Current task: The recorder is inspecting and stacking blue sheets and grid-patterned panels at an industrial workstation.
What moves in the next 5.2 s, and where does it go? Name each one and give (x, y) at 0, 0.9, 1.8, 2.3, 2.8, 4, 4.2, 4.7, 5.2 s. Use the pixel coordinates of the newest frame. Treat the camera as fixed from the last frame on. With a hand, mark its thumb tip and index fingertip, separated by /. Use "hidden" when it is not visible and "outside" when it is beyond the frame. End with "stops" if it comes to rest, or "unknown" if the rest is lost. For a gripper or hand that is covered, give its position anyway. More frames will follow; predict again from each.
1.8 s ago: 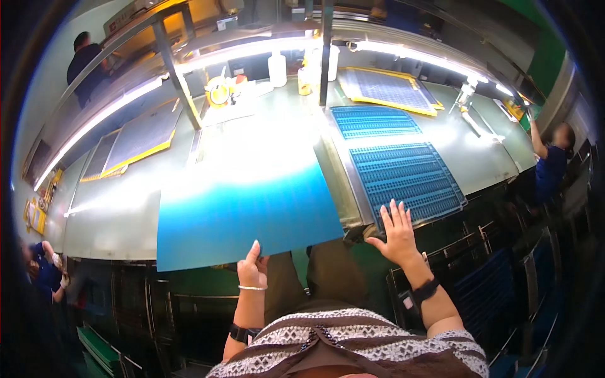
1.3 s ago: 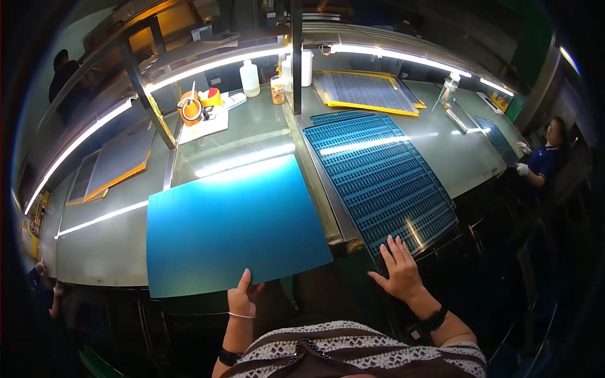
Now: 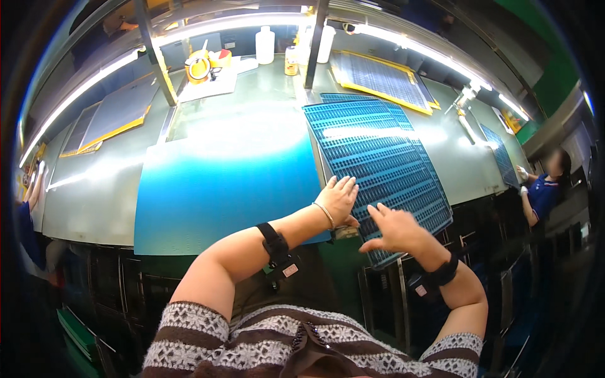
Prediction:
clear film with black grid pattern: (378, 168) (376, 171) (439, 137) (234, 176) (233, 217) (224, 196) (217, 189) (216, 192) (228, 190)
left hand: (357, 225)/(355, 184) (339, 216)/(343, 193) (390, 208)/(381, 174) (129, 181)/(173, 177) (139, 262)/(142, 255) (126, 245)/(125, 242) (141, 242)/(136, 243) (144, 246)/(131, 236) (142, 253)/(144, 238)
right hand: (364, 250)/(374, 206) (377, 270)/(380, 235) (474, 150)/(471, 151) (317, 235)/(300, 217) (310, 271)/(323, 240) (324, 228)/(330, 234) (340, 230)/(345, 236) (340, 226)/(341, 224) (307, 156)/(309, 141)

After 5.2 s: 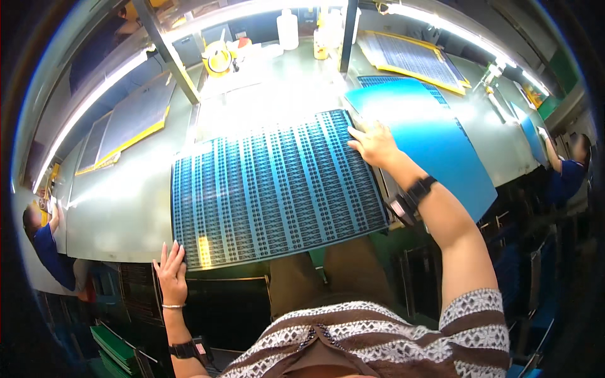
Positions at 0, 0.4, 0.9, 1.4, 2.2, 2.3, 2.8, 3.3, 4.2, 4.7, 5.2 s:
plain blue sheet: (274, 189) (274, 189) (274, 189) (274, 189) (259, 157) (249, 168) (264, 179) (272, 192) stops
plain blue sheet: (435, 142) (435, 142) (435, 142) (435, 142) (435, 142) (435, 142) (424, 154) (438, 167) (426, 169) (407, 160) (157, 311)
clear film with black grid pattern: hidden hidden hidden hidden hidden hidden hidden hidden (430, 172) (412, 157) (358, 161)
left hand: (182, 265)/(183, 249) (175, 230)/(172, 219) (187, 164)/(173, 154) (180, 194)/(166, 183) (102, 148)/(103, 156) (129, 136)/(127, 144) (202, 158)/(191, 137) (360, 221)/(365, 204) (395, 179)/(410, 180) (403, 183)/(403, 172) (147, 352)/(145, 340)
right hand: (353, 145)/(353, 129) (343, 118)/(337, 105) (343, 118)/(344, 104) (379, 246)/(384, 215) (377, 62)/(375, 75) (352, 80)/(353, 90) (490, 185)/(496, 195) (498, 211)/(493, 204) (415, 275)/(427, 260) (451, 242)/(449, 232) unknown

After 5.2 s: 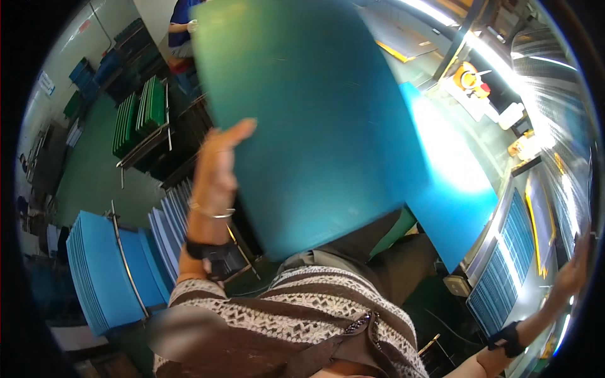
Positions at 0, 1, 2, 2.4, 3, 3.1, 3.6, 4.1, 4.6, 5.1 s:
plain blue sheet: (307, 123) (253, 179) (265, 176) (262, 167) hidden hidden hidden hidden hidden hidden
clear film with black grid pattern: (487, 218) (439, 177) (438, 171) (439, 170) (413, 166) (423, 170) (431, 180) (430, 181) (430, 183) (420, 168)
left hand: (251, 123)/(257, 118) (253, 184)/(249, 182) (268, 182)/(263, 181) (267, 175)/(264, 172) (315, 108)/(321, 122) (324, 108)/(322, 116) (323, 112)/(324, 110) (316, 110)/(317, 107) (315, 109)/(316, 109) (324, 119)/(323, 116)

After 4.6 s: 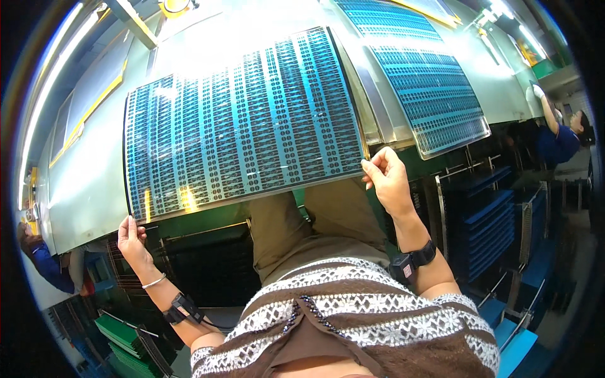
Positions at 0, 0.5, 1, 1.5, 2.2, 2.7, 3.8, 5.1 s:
plain blue sheet: (241, 128) (241, 128) (241, 128) (241, 128) (241, 128) (241, 128) (246, 149) hidden
clear film with black grid pattern: (241, 128) (213, 139) (224, 136) (228, 124) (216, 117) (221, 123) (233, 158) hidden
left hand: (129, 220)/(130, 217) (138, 220)/(135, 220) (138, 223)/(126, 216) (137, 226)/(137, 208) (136, 219)/(134, 205) (137, 120)/(127, 113) (145, 235)/(154, 229) (224, 251)/(224, 253)
right hand: (362, 162)/(371, 167) (373, 160)/(379, 167) (367, 163)/(364, 146) (351, 155)/(349, 102) (285, 33)/(289, 27) (293, 38)/(297, 26) (361, 156)/(346, 155) outside

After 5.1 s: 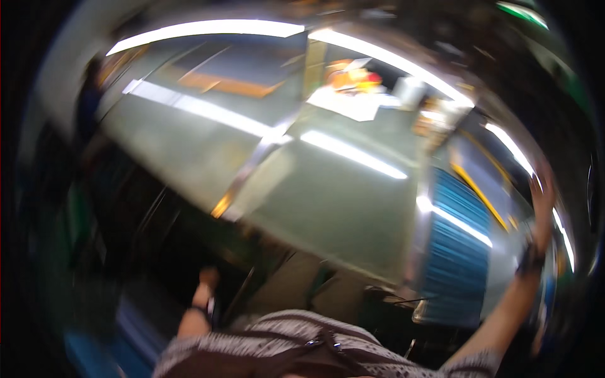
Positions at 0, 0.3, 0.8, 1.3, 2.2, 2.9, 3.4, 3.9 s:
plain blue sheet: hidden hidden hidden hidden (132, 275) (263, 198) (333, 218) (343, 225)
clear film with black grid pattern: (456, 246) (456, 246) (456, 246) (456, 246) (456, 246) (456, 246) (456, 246) (459, 261)
left hand: (226, 269)/(225, 270) (194, 281)/(195, 282) (211, 258)/(211, 261) (208, 259)/(208, 262) (115, 284)/(119, 300) (211, 234)/(216, 223) (302, 253)/(306, 254) (320, 264)/(316, 268)
right hand: (552, 184)/(546, 172) (497, 261)/(491, 256) (488, 277)/(482, 274) (479, 277)/(474, 275) (376, 265)/(371, 253) (315, 276)/(312, 259) (417, 308)/(433, 305) (425, 315)/(427, 314)

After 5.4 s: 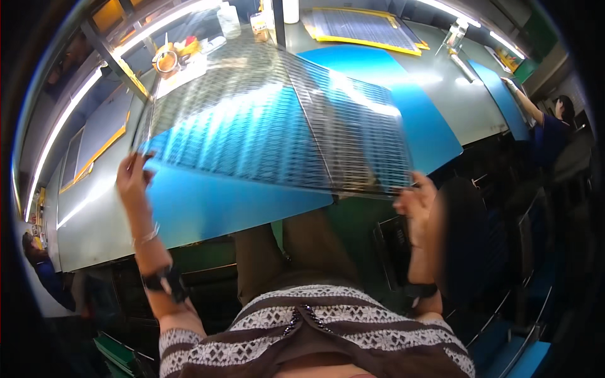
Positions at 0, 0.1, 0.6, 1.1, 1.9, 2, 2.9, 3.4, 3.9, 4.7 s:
clear film with black grid pattern: (274, 128) (238, 142) (223, 176) (223, 178) (226, 177) (226, 176) (211, 175) (213, 182) (225, 181) (229, 188)
left hand: (145, 154)/(145, 150) (127, 209)/(124, 203) (140, 248)/(140, 246) (140, 250)/(140, 249) (140, 250)/(139, 247) (140, 251)/(139, 248) (145, 245)/(142, 243) (149, 248)/(136, 244) (152, 254)/(146, 238) (149, 175)/(141, 166)
right hand: (406, 192)/(412, 175) (360, 194)/(360, 188) (331, 198)/(338, 201) (329, 198)/(338, 202) (330, 196)/(338, 200) (329, 198)/(337, 201) (340, 194)/(346, 194) (338, 196)/(337, 179) (331, 206)/(323, 157) (281, 105)/(283, 97)

